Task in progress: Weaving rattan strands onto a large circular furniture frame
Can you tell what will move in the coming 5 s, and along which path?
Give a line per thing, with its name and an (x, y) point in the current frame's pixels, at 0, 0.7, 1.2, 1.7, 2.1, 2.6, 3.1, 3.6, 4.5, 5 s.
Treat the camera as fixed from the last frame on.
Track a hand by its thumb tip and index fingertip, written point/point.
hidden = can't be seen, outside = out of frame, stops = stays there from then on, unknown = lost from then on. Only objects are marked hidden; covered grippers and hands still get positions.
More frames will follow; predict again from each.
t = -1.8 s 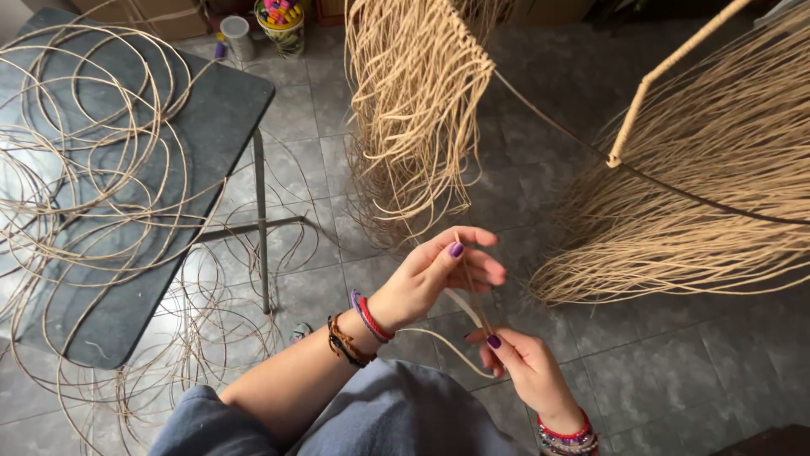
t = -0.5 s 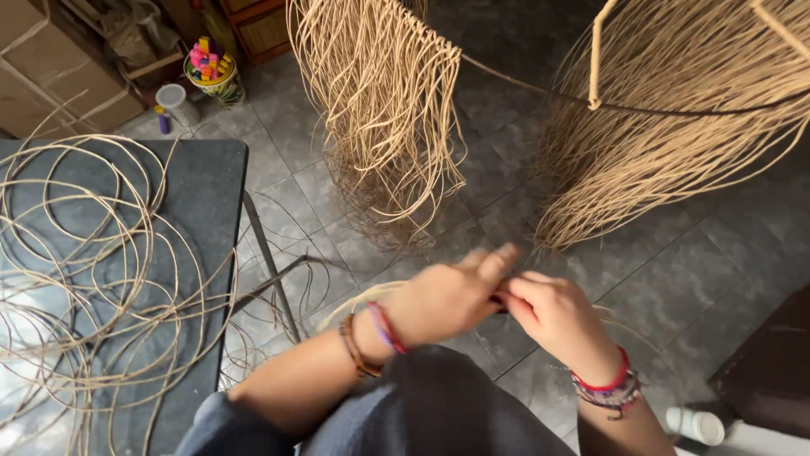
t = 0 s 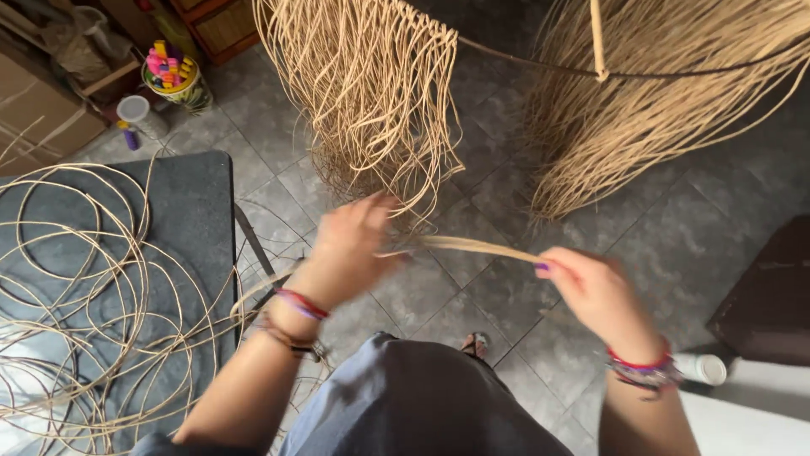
thin tan rattan strand: (471, 246) (499, 226) (511, 145) (534, 121) (490, 41) (532, 98) (551, 88) (526, 85) (524, 79) (519, 73)
left hand: (399, 261)/(400, 196) (500, 253)/(508, 175) (439, 137)/(446, 138) (477, 148)/(470, 99) (506, 108)/(511, 49) (509, 129)/(507, 125) (540, 70)/(547, 40) (526, 114)/(528, 96) (524, 139)/(496, 135) (519, 105)/(522, 104)
right hand: (549, 271)/(535, 264) (521, 235)/(518, 240) (569, 156)/(573, 174) (604, 114)/(586, 105) (534, 51)/(524, 45) (535, 105)/(536, 84) (556, 100)/(566, 78) (535, 119)/(525, 125) (530, 102)/(527, 94) (526, 98)/(522, 93)

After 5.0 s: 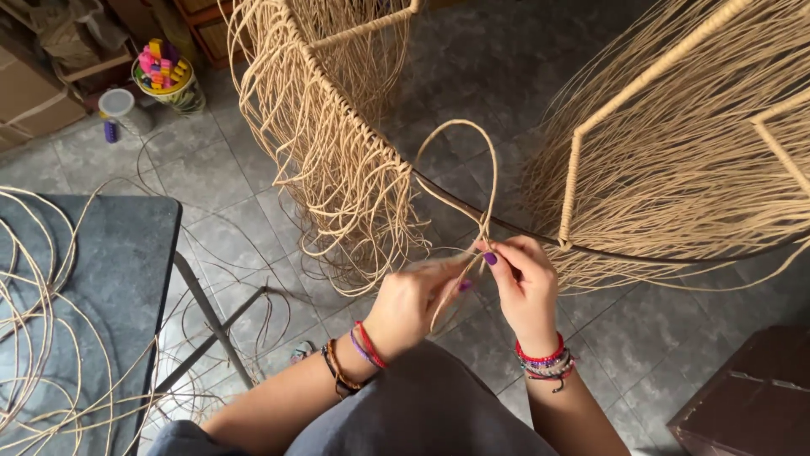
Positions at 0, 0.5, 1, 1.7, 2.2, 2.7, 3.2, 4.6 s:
thin tan rattan strand: (485, 228) (474, 235) (466, 220) (456, 220) (458, 226) (446, 221) (402, 222) (410, 190)
left hand: (474, 276)/(479, 268) (456, 316)/(471, 307) (461, 271)/(465, 304) (443, 298)/(431, 300) (464, 274)/(459, 283) (442, 260)/(433, 274) (399, 223)/(441, 229) (364, 196)/(357, 240)
right hand: (489, 251)/(487, 243) (476, 247)/(468, 233) (474, 234)/(464, 231) (466, 243)/(454, 231) (461, 246)/(454, 235) (445, 243)/(432, 234) (447, 256)/(430, 247) (443, 234)/(454, 196)

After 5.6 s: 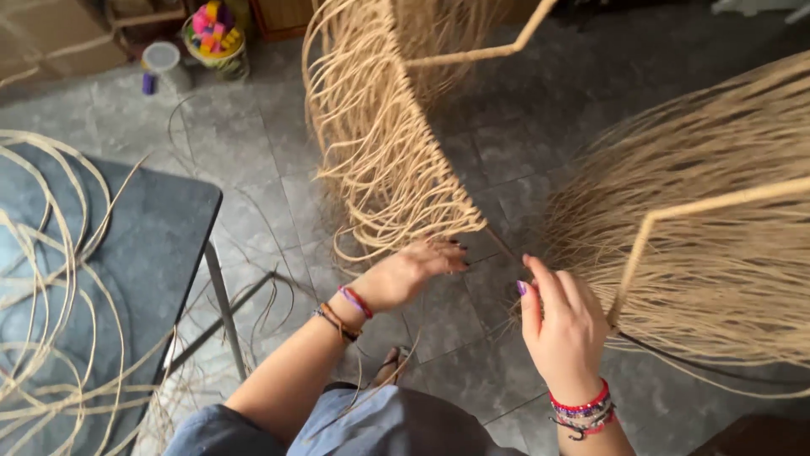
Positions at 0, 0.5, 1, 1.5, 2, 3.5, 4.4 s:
thin tan rattan strand: (437, 236) (467, 250) hidden hidden hidden hidden hidden
thin tan rattan strand: hidden hidden hidden hidden hidden (38, 372) (87, 325)
left hand: (418, 275)/(466, 268) (422, 305)/(429, 253) (226, 393)/(236, 367) outside outside outside (125, 397)/(157, 393)
right hand: (526, 283)/(525, 260) (494, 312)/(525, 269) (274, 428)/(260, 379) outside/(12, 434) (84, 333)/(85, 309) (146, 377)/(152, 390) (178, 352)/(179, 363)

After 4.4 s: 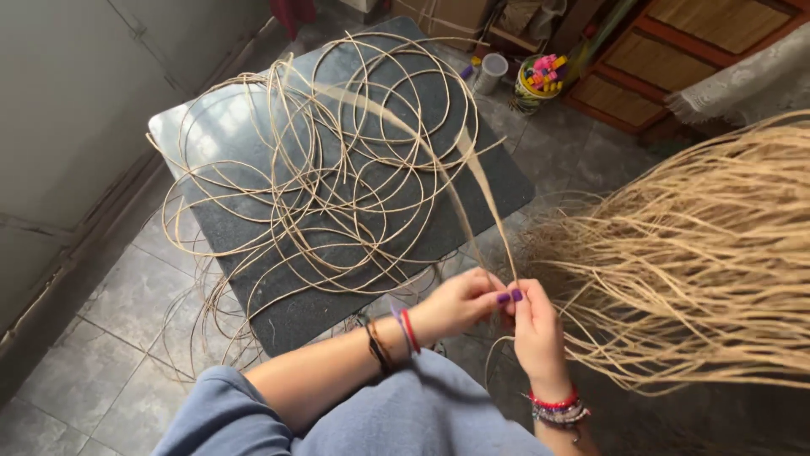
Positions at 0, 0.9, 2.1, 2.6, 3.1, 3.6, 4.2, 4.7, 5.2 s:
thin tan rattan strand: (501, 234) (519, 272) (584, 393) (593, 415) (685, 453) (708, 450) (764, 439) outside outside
left hand: (509, 298)/(511, 309) (538, 316)/(538, 331) (572, 310)/(592, 319) (620, 403)/(617, 413) (703, 421)/(701, 446) (749, 416)/(729, 444) outside/(721, 454) (708, 430)/(784, 417) (686, 364)/(675, 370)
right hand: (518, 292)/(508, 298) (555, 353)/(542, 354) outside outside outside outside outside outside outside

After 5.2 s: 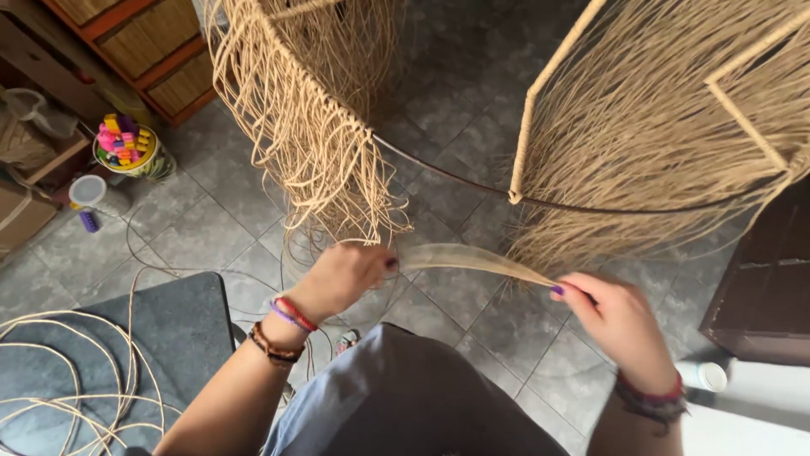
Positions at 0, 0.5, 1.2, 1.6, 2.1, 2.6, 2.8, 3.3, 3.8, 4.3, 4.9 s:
thin tan rattan strand: (475, 258) (469, 266) (454, 274) (455, 270) (445, 264) (445, 258) (456, 252) (406, 138) (461, 203) (469, 221) (494, 201)
left hand: (384, 261)/(391, 266) (388, 266)/(390, 262) (465, 296)/(457, 258) (427, 271)/(429, 265) (411, 258)/(414, 255) (412, 257)/(420, 258) (424, 270)/(429, 224) (438, 199)/(436, 140) (455, 257)/(455, 260) (464, 187)/(461, 146) (422, 250)/(438, 240)
right hand: (561, 290)/(557, 294) (545, 294)/(537, 297) (469, 281)/(468, 285) (488, 282)/(481, 291) (477, 272)/(466, 289) (488, 267)/(474, 266) (505, 245)/(488, 237) (452, 166)/(443, 164) (474, 255)/(464, 224) (482, 230)/(474, 219) (514, 220)/(498, 216)

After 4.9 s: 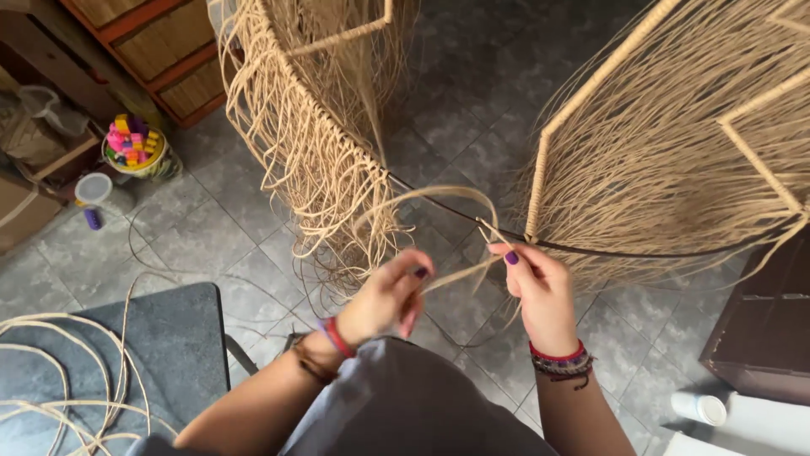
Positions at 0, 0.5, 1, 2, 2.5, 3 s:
thin tan rattan strand: (491, 234) (492, 241) (489, 243) (481, 251) (482, 261) (452, 262)
left hand: (416, 279)/(433, 269) (435, 337)/(435, 347) (456, 312)/(458, 309) (465, 272)/(463, 265) (467, 267)/(479, 230) (437, 264)/(462, 252)
right hand: (510, 254)/(494, 250) (516, 251)/(517, 239) (495, 260)/(492, 244) (489, 263)/(485, 250) (483, 274)/(477, 270) (461, 275)/(460, 287)

